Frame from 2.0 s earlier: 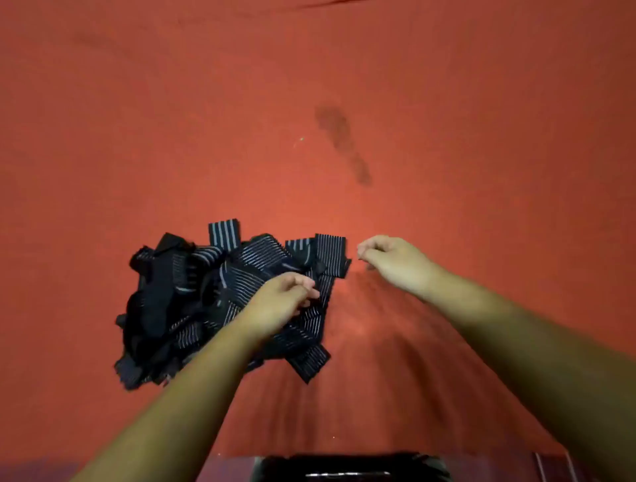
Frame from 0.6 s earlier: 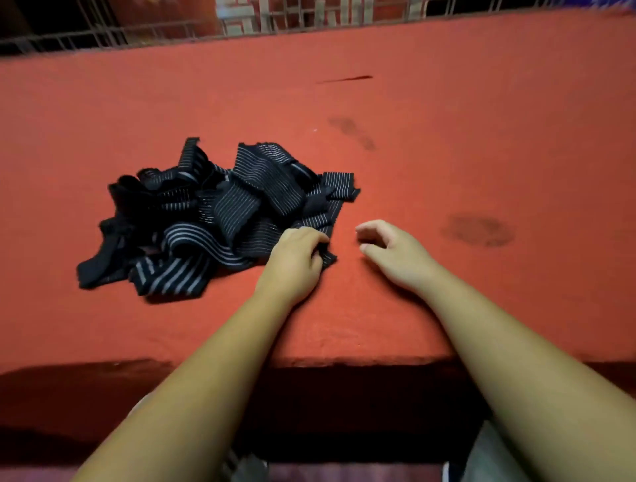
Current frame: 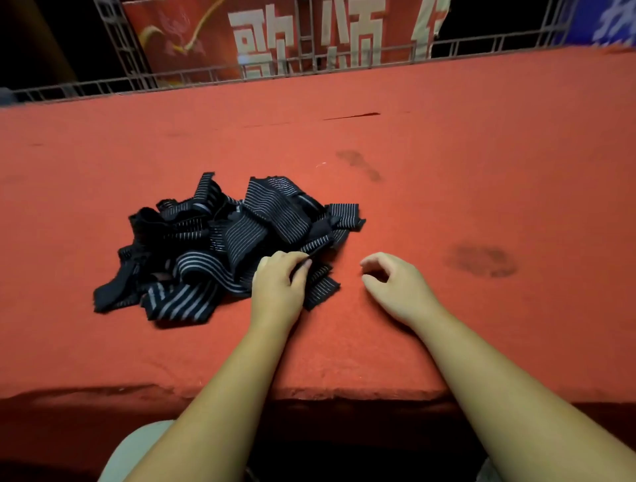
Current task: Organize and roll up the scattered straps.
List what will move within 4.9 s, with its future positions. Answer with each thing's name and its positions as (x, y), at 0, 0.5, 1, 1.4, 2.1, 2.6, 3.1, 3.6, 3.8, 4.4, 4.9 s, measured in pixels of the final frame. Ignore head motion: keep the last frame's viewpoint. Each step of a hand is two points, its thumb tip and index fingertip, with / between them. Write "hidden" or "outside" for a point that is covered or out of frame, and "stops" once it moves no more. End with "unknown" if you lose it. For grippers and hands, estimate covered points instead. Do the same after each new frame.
black strap with thin white stripes: hidden (345, 274) (351, 279) (343, 274) (340, 289) (314, 320) (310, 320) (272, 330) (264, 316) (323, 296) (430, 325)
left hand: (305, 263)/(307, 258) (349, 305)/(361, 289) (344, 289)/(345, 283) (333, 280)/(338, 280) (323, 276)/(329, 288) (274, 259)/(289, 238) (282, 271)/(282, 248) (229, 246)/(240, 249) (240, 248)/(246, 247) (279, 207)/(288, 211) (394, 187)/(392, 198)
right hand: (368, 279)/(359, 268) (371, 256)/(366, 240) (381, 277)/(363, 272) (360, 292)/(350, 278) (351, 297)/(344, 263) (321, 268)/(313, 267) (313, 269)/(293, 246) (353, 246)/(347, 224) (342, 256)/(335, 237) (347, 320)/(344, 314) (445, 274)/(438, 282)

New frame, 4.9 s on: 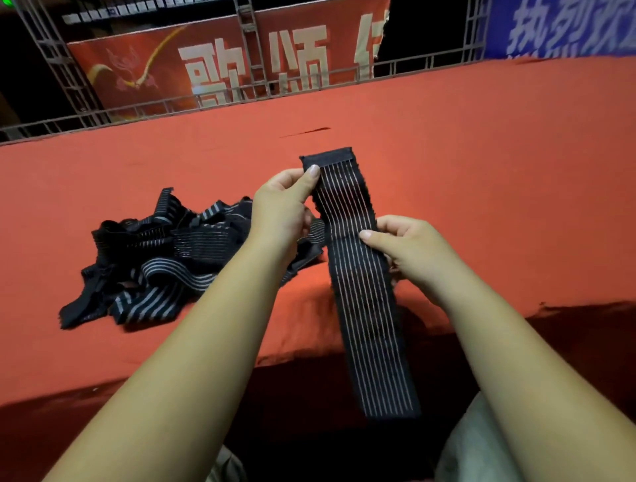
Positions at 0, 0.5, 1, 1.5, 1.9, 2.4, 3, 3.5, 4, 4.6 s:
black strap with thin white stripes: (360, 278) (380, 274) (377, 280) (379, 273) (379, 276) (375, 276) (354, 275) (364, 274) (365, 264) (284, 263)
black strap with thin white stripes: hidden (296, 224) (296, 224) (296, 224) (320, 220) (285, 197) (247, 244) (276, 239) (270, 210) (210, 239)
left hand: (315, 172)/(316, 181) (351, 200)/(354, 205) (352, 208)/(358, 215) (361, 206)/(366, 216) (313, 237)/(308, 232) (266, 180)/(276, 179) (202, 258)/(178, 264) (296, 199)/(272, 199) (263, 190)/(282, 182) (228, 184)/(239, 192)
right hand: (365, 236)/(363, 244) (387, 234)/(387, 243) (382, 244)/(385, 235) (390, 207)/(389, 213) (382, 210)/(382, 216) (353, 215)/(351, 220) (315, 219)/(313, 225) (330, 216)/(329, 222) (335, 205)/(331, 209) (261, 235)/(257, 242)

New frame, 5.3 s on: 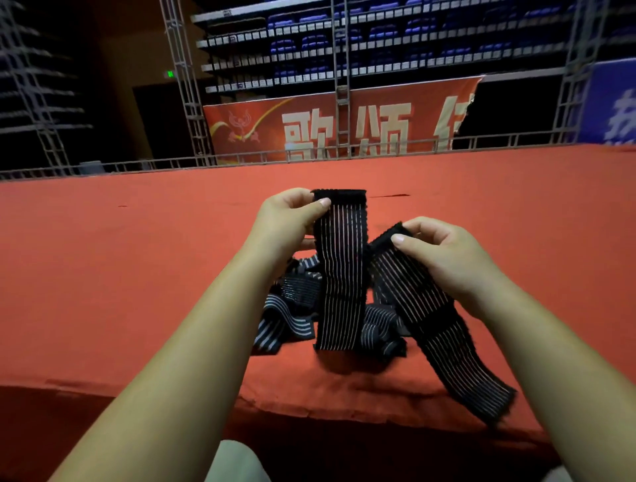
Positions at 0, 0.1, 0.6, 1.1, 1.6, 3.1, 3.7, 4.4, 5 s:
black strap with thin white stripes: (432, 318) (435, 308) (404, 287) (374, 285) (380, 303) (419, 346) (428, 355) (426, 353) (425, 345)
black strap with thin white stripes: (342, 273) (343, 263) (340, 277) (341, 332) (372, 307) (414, 353) (425, 362) (427, 357) (425, 334)
left hand: (325, 204)/(324, 211) (315, 180)/(315, 186) (335, 141)/(341, 143) (348, 147)/(369, 148) (347, 149)/(373, 160) (401, 378)/(399, 362) (406, 395)/(413, 379) (408, 397)/(402, 371) (405, 276)/(406, 269)
right hand: (396, 239)/(392, 244) (411, 217)/(405, 222) (410, 148)/(398, 154) (400, 148)/(396, 155) (400, 156)/(394, 161) (446, 270)/(442, 271) (450, 268)/(447, 269) (445, 274)/(440, 275) (433, 278)/(427, 276)

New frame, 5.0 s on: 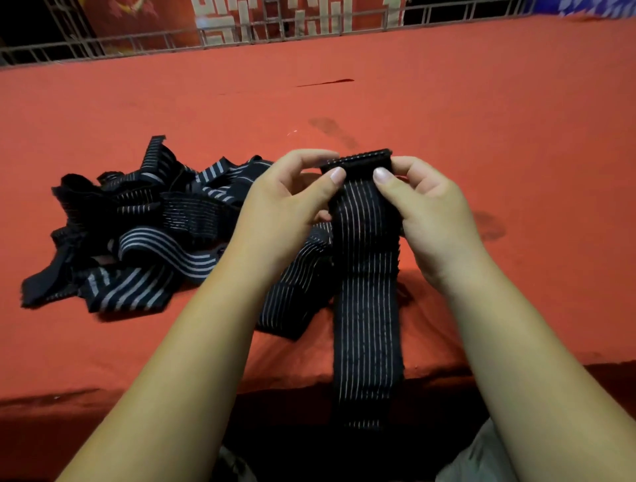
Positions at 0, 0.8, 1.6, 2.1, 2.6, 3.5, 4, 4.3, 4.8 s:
black strap with thin white stripes: (367, 278) (364, 284) (367, 297) (365, 292) (369, 294) (367, 300) (366, 299) (365, 298) (364, 289)
black strap with thin white stripes: (364, 273) (360, 187) (369, 201) (362, 198) (368, 199) (364, 202) (362, 200) (361, 200) (361, 192)
left hand: (334, 176)/(336, 164) (340, 200)/(348, 187) (353, 191)/(354, 198) (339, 201)/(345, 194) (345, 198)/(348, 197) (342, 214)/(338, 199) (341, 210)/(335, 193) (339, 212)/(335, 196) (338, 197)/(345, 188)
right hand: (379, 177)/(369, 173) (376, 187)/(371, 182) (387, 210)/(385, 201) (382, 207)/(375, 194) (384, 208)/(378, 193) (391, 190)/(374, 197) (385, 202)/(375, 193) (382, 207)/(373, 194) (382, 201)/(379, 176)

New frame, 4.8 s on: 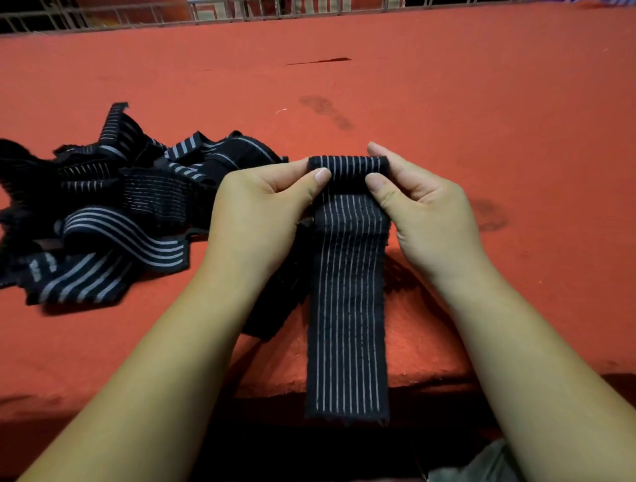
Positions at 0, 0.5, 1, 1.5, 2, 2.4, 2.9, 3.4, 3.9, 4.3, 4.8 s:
black strap with thin white stripes: (348, 283) (350, 279) (352, 269) (342, 257) (343, 253) (342, 252) (341, 252) (337, 242) (347, 232) (343, 227) (342, 220)
left hand: (319, 174)/(328, 163) (325, 182)/(325, 169) (323, 181)/(325, 170) (328, 191)/(321, 155) (321, 194)/(330, 164) (325, 185)/(334, 162) (323, 188)/(323, 160) (321, 167)/(329, 150) (327, 177)/(341, 164) (320, 187)/(321, 151) (325, 186)/(319, 154)
right hand: (371, 182)/(370, 152) (378, 173)/(368, 163) (380, 182)/(371, 165) (372, 186)/(369, 157) (376, 180)/(372, 159) (370, 183)/(370, 158) (374, 182)/(365, 163) (368, 172)/(357, 161) (376, 176)/(368, 144) (366, 178)/(360, 143) (369, 176)/(367, 147)

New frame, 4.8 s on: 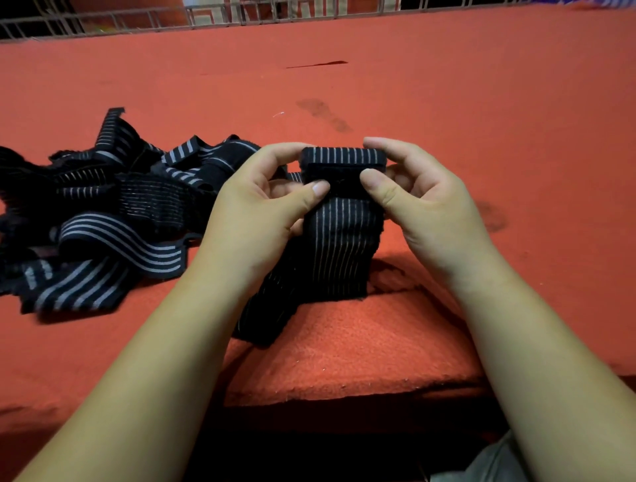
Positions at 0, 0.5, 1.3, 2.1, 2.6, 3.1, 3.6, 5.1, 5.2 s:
black strap with thin white stripes: (341, 224) (350, 221) (352, 215) (363, 207) (356, 210) (350, 211) (342, 206) (402, 195) (418, 199)
black strap with thin white stripes: (343, 169) (349, 164) (349, 166) (363, 159) (359, 164) (349, 170) (342, 168) (402, 193) (418, 197)
left hand: (323, 190)/(316, 158) (329, 182)/(324, 150) (319, 166)/(327, 173) (339, 203)/(349, 177) (328, 207)/(341, 188) (328, 201)/(334, 178) (326, 195)/(320, 171) (384, 220)/(382, 186) (398, 225)/(398, 190)
right hand: (367, 180)/(365, 150) (376, 172)/(364, 158) (379, 169)/(365, 152) (390, 170)/(376, 156) (380, 183)/(378, 151) (368, 191)/(373, 152) (376, 171)/(358, 166) (429, 200)/(430, 178) (450, 193)/(447, 181)

